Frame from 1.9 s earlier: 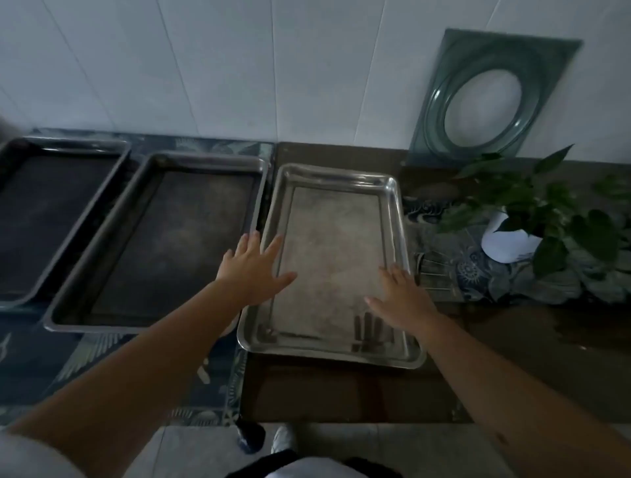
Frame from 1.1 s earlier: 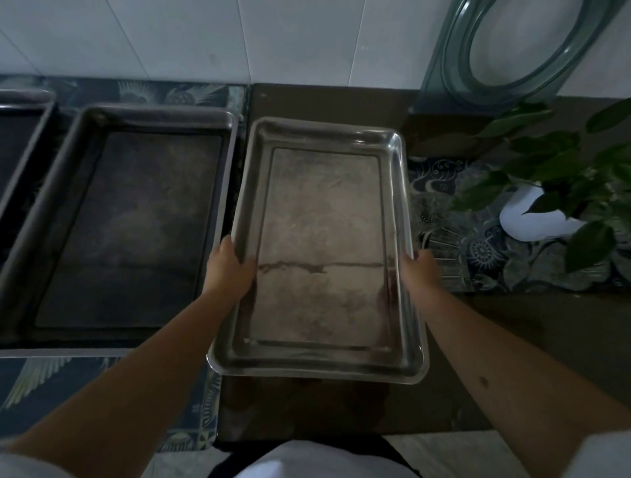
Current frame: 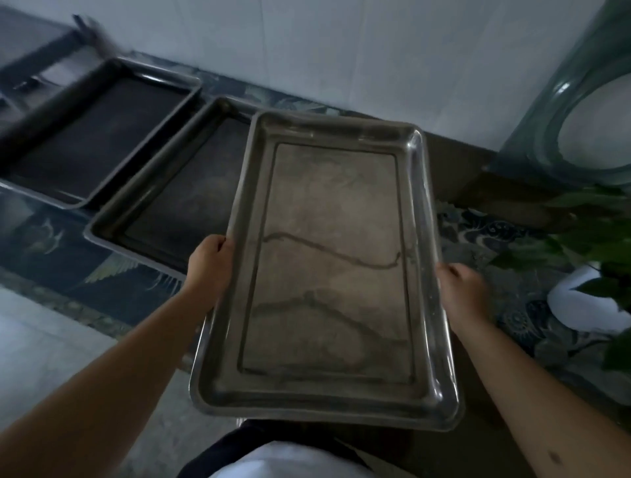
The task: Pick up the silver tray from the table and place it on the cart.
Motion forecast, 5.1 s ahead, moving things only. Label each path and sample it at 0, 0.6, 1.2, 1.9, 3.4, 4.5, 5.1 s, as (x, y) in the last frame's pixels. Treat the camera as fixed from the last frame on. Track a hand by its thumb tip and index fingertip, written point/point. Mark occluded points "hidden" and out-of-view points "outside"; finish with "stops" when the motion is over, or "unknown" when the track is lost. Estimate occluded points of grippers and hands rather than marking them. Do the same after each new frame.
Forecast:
silver metal tray: (331, 261) (74, 311) outside outside outside outside outside
left hand: (228, 240)/(233, 251) outside outside outside outside outside outside
right hand: (438, 262)/(433, 279) (189, 244)/(197, 257) outside outside outside outside outside

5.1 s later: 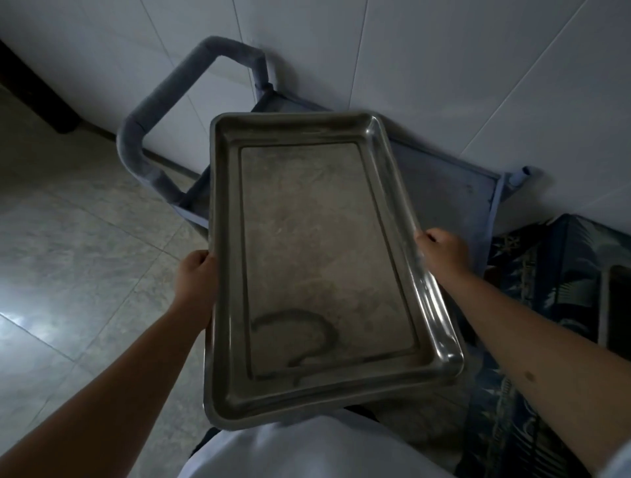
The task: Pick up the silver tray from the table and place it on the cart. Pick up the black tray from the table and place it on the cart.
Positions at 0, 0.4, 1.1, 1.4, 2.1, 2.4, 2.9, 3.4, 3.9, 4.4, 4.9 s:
silver metal tray: (317, 256) (313, 244) (302, 236) (316, 226) (352, 197) (359, 190) (358, 191) (335, 197) stops
left hand: (219, 250)/(225, 260) (227, 261)/(235, 269) (238, 263)/(250, 261) (267, 271)/(274, 271) (337, 268)/(340, 276) (347, 261)/(351, 272) (346, 267)/(337, 281) (306, 296)/(311, 235) (363, 424)/(410, 352) outside unknown
right hand: (418, 232)/(418, 248) (403, 197)/(410, 216) (404, 343)/(390, 349) (442, 315)/(429, 322) (483, 254)/(473, 252) (490, 237)/(486, 241) (483, 234)/(482, 244) (341, 316)/(394, 277) (365, 455)/(457, 461) outside unknown

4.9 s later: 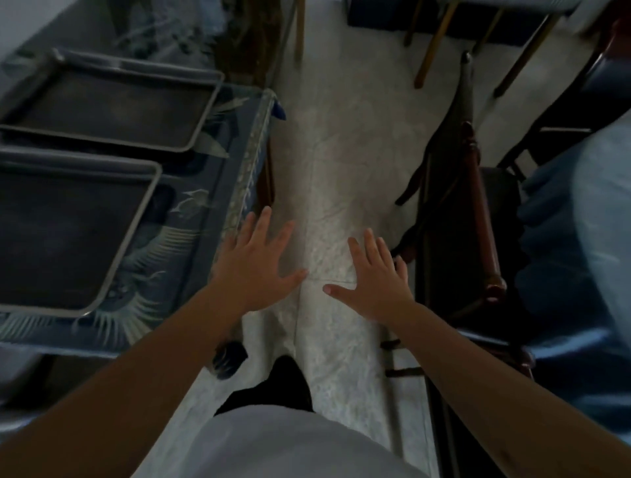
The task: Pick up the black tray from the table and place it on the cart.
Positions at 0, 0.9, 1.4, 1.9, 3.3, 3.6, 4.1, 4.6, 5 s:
black baking tray: (113, 102) (113, 102) (113, 102) (128, 103) (118, 118) (143, 183) (267, 345) outside outside
left hand: (306, 267)/(288, 215) (246, 100)/(217, 90) (183, 103)/(142, 107) (146, 119)/(121, 141) (173, 137)/(188, 143) (237, 204)/(246, 205) (411, 337)/(400, 327) (470, 468)/(451, 443) outside
right hand: (324, 285)/(353, 235) (264, 103)/(266, 86) (207, 88)/(189, 70) (178, 76)/(165, 59) (144, 45)/(154, 55) (142, 92)/(155, 96) (193, 239)/(207, 238) (186, 441)/(202, 418) outside

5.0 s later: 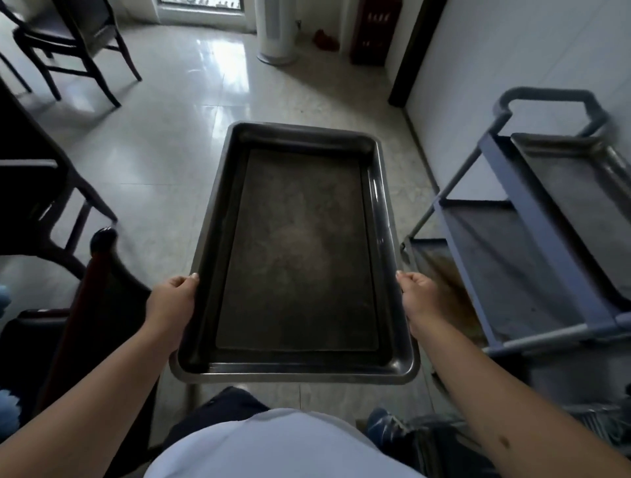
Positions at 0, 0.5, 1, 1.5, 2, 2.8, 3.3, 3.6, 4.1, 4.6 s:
black baking tray: (299, 251) (325, 184) (380, 194) (413, 193) (425, 174) (465, 225) (475, 242) stops
left hand: (196, 274)/(204, 288) (252, 171)/(251, 186) (324, 166)/(315, 178) (366, 163)/(358, 170) (397, 146)/(391, 149) (426, 195)/(417, 199) (439, 209)/(430, 214) (440, 213)/(431, 217) (446, 214)/(442, 218) (440, 220)/(437, 225)
right hand: (399, 271)/(393, 285) (396, 243)/(387, 249) (424, 271)/(411, 276) (437, 268)/(423, 275) (432, 246)/(419, 247) (474, 286)/(463, 288) (483, 296)/(476, 297) (486, 297)/(477, 298) (492, 294)/(484, 297) (440, 278)/(437, 277)

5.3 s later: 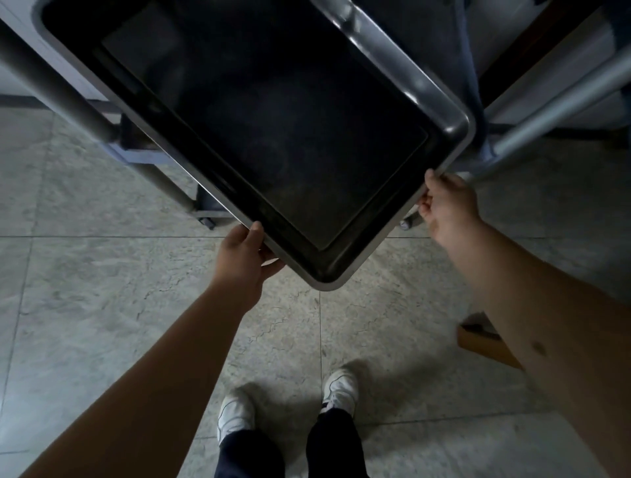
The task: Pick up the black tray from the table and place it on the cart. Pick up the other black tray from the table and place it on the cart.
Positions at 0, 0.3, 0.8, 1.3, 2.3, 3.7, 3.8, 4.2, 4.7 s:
black baking tray: (266, 103) (276, 90) (305, 70) (327, 45) (602, 39) stops
left hand: (257, 227)/(271, 225) (290, 215)/(295, 216) (346, 181)/(350, 186) (348, 140)/(351, 144) (368, 156)/(335, 141) unknown
right hand: (425, 173)/(424, 181) (439, 148)/(429, 162) (424, 204)/(422, 195) (440, 149)/(434, 155) (397, 161)/(402, 169) unknown

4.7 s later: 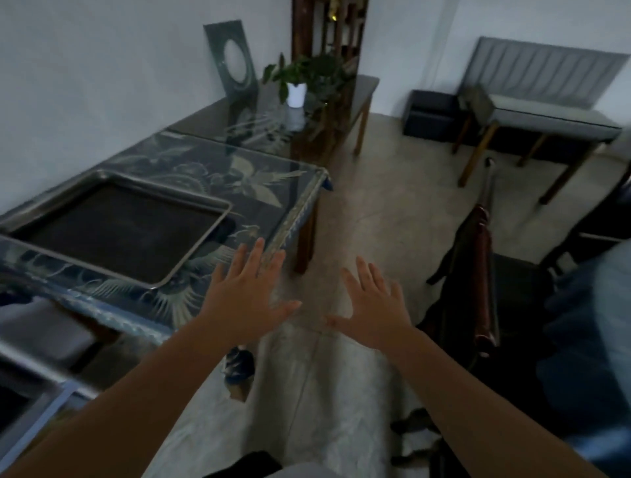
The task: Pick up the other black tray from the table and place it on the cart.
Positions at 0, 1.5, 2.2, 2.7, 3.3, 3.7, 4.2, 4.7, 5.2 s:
black baking tray: (118, 229) (118, 229) (118, 229) (136, 225) (145, 225) (159, 227) (178, 232) (210, 273) (256, 352)
left hand: (300, 300)/(281, 246) (172, 204)/(127, 210) (138, 231)/(101, 246) (99, 260)/(105, 269) (106, 265)/(122, 268) (123, 265)/(135, 273) (158, 270)/(177, 273) (246, 320)/(258, 317) (355, 393)/(350, 382)
right hand: (320, 314)/(344, 263) (202, 185)/(186, 174) (183, 198)/(179, 188) (181, 190)/(189, 197) (189, 187)/(198, 198) (201, 184)/(210, 196) (208, 182)/(216, 191) (207, 204)/(217, 214) (203, 273)/(221, 274)

